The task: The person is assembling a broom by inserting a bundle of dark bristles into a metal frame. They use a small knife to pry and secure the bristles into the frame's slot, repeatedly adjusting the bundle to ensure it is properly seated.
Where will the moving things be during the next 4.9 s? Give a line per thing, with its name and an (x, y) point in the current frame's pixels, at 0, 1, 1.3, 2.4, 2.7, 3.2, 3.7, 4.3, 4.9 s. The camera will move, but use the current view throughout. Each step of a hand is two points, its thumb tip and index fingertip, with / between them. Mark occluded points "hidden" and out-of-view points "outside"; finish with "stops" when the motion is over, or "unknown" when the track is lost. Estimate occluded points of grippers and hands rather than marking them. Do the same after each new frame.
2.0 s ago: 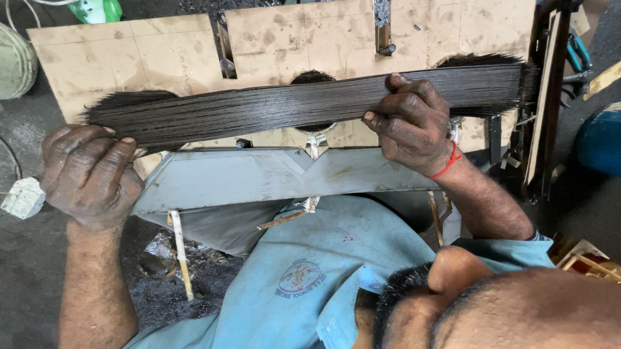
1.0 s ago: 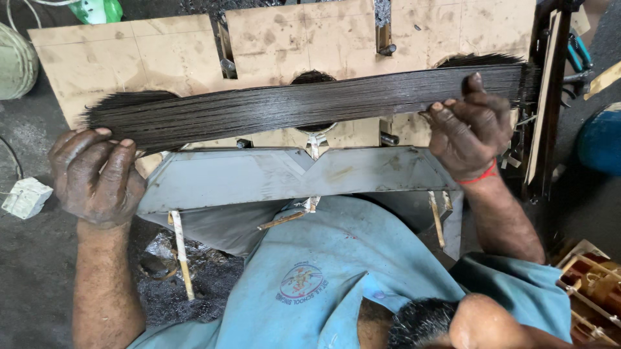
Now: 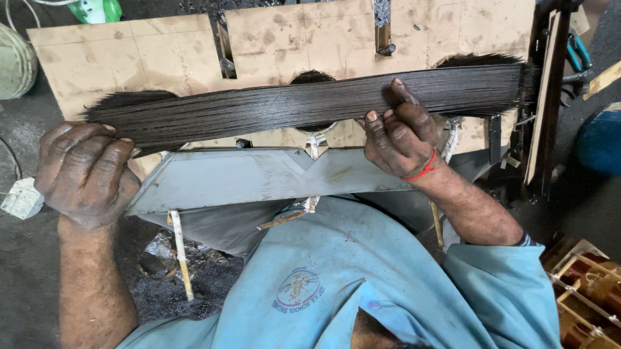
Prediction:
left hand: (122, 144)/(125, 145) (143, 187)/(99, 159) (141, 185)/(95, 156) (120, 165)/(103, 169) (120, 166)/(103, 168) (95, 166)/(78, 169) (210, 143)/(213, 135) (212, 149)/(215, 137) (280, 206)/(283, 170)
right hand: (371, 114)/(366, 110) (219, 157)/(209, 150) (222, 159)/(209, 150) (221, 156)/(204, 145) (209, 156)/(212, 154) (231, 164)/(200, 141) (354, 138)/(340, 81) (354, 112)/(353, 60) (353, 206)/(342, 161)

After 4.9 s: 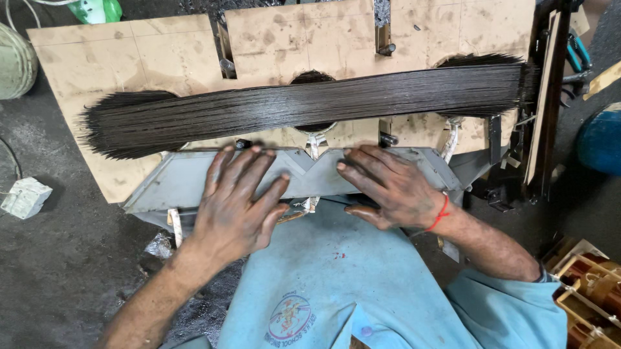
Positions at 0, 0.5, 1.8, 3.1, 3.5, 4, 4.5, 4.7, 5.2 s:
stack of grey V-notched metal sheets: (296, 176) (306, 193) (312, 186) (304, 178) stops
single thin grey metal sheet: hidden hidden hidden (286, 135) (257, 141) (248, 141) (245, 143) (275, 136) (295, 132)
left hand: (280, 204)/(284, 169) (281, 217)/(309, 192) (292, 212)/(306, 160) (119, 174)/(55, 162) (124, 176)/(79, 162) (121, 180)/(71, 162) (54, 172)/(74, 166) (60, 170)/(76, 163) (104, 156)/(72, 149)
right hand: (353, 204)/(343, 159) (353, 190)/(339, 179) (363, 206)/(337, 153) (209, 161)/(191, 135) (195, 164)/(178, 138) (183, 165)/(165, 134) (332, 129)/(338, 128) (374, 123)/(368, 126) (372, 116)/(378, 114)

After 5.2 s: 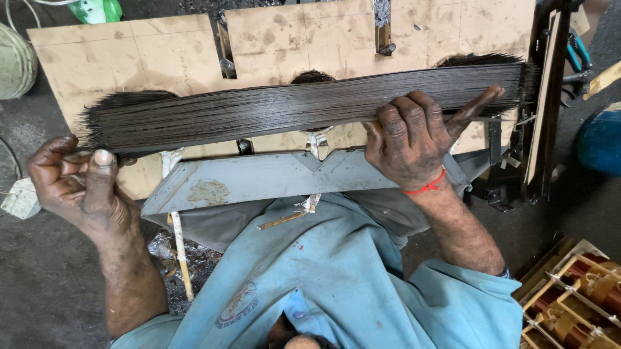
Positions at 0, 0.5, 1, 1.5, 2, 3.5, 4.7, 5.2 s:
left hand: (106, 154)/(73, 148) (106, 155)/(71, 146) (129, 153)/(86, 141) (189, 145)/(167, 138) (193, 140)/(168, 134) (293, 205)/(306, 153) (314, 207)/(315, 163) (350, 186)/(354, 181)
right hand: (373, 115)/(379, 113) (354, 108)/(356, 105) (367, 117)/(368, 108) (404, 113)/(392, 112) (402, 112)/(392, 114) (360, 195)/(356, 144) (357, 188)/(359, 168) (364, 193)/(367, 179)

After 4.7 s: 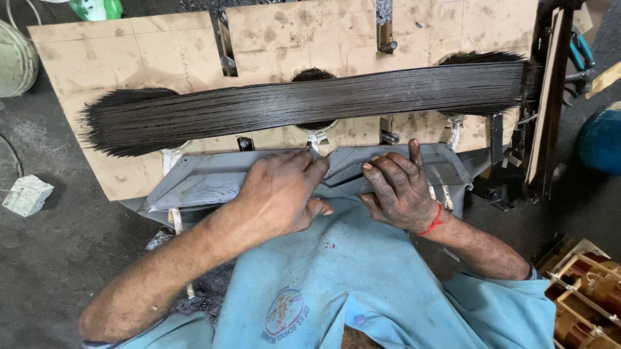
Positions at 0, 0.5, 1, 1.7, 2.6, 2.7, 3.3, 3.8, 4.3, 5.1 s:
left hand: (319, 207)/(320, 164) (354, 186)/(359, 182) (343, 176)/(351, 176) (328, 172)/(326, 160) (313, 167)/(315, 160) (317, 171)/(320, 160) (307, 186)/(315, 175) (327, 187)/(326, 174) (323, 188)/(327, 173) (308, 219)/(339, 173)
right hand: (361, 188)/(363, 168) (368, 194)/(371, 180) (360, 199)/(372, 157) (367, 201)/(373, 166) (369, 191)/(371, 154) (366, 187)/(373, 158) (373, 193)/(379, 168) (385, 197)/(383, 149) (383, 196)/(386, 155) (386, 209)/(393, 166)

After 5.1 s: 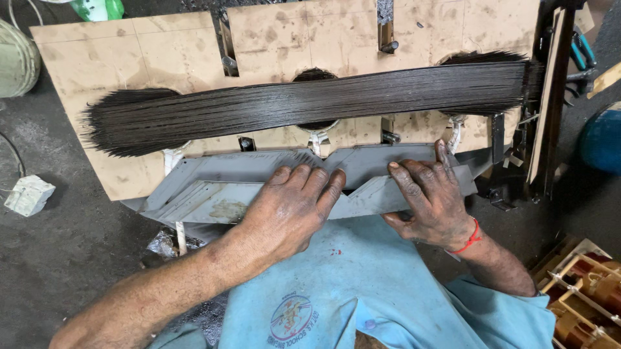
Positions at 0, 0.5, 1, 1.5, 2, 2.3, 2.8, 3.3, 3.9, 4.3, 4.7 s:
stack of grey V-notched metal sheets: (310, 189) (310, 189) (310, 183) (308, 181) (306, 179) (304, 177) (310, 183) stops
left hand: (305, 219)/(336, 173) (296, 221)/(345, 183) (307, 205)/(308, 153) (291, 204)/(317, 154) (301, 198)/(332, 158) (309, 193)/(330, 152) (311, 220)/(316, 183) (310, 188)/(318, 159) (349, 187)/(356, 172) (340, 178)/(357, 171) (343, 177)/(356, 174)
right hand: (383, 209)/(390, 165) (376, 219)/(389, 185) (359, 196)/(360, 156) (356, 192)/(358, 161) (357, 185)/(362, 163) (359, 184)/(365, 178) (365, 201)/(374, 170) (383, 193)/(386, 147) (380, 196)/(388, 162) (378, 197)/(386, 159) (375, 197)/(383, 158)

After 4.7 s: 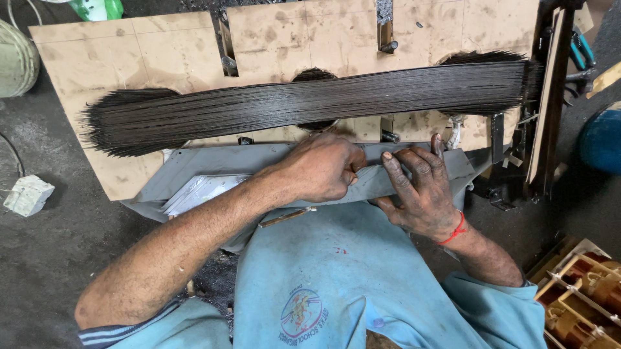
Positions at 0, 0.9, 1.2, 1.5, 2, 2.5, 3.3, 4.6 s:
left hand: (341, 177)/(354, 174) (337, 175)/(350, 172) (336, 175)/(350, 172) (334, 176)/(350, 172) (336, 175)/(349, 173) (345, 178)/(355, 170) (334, 175)/(353, 169) (340, 180)/(335, 174)

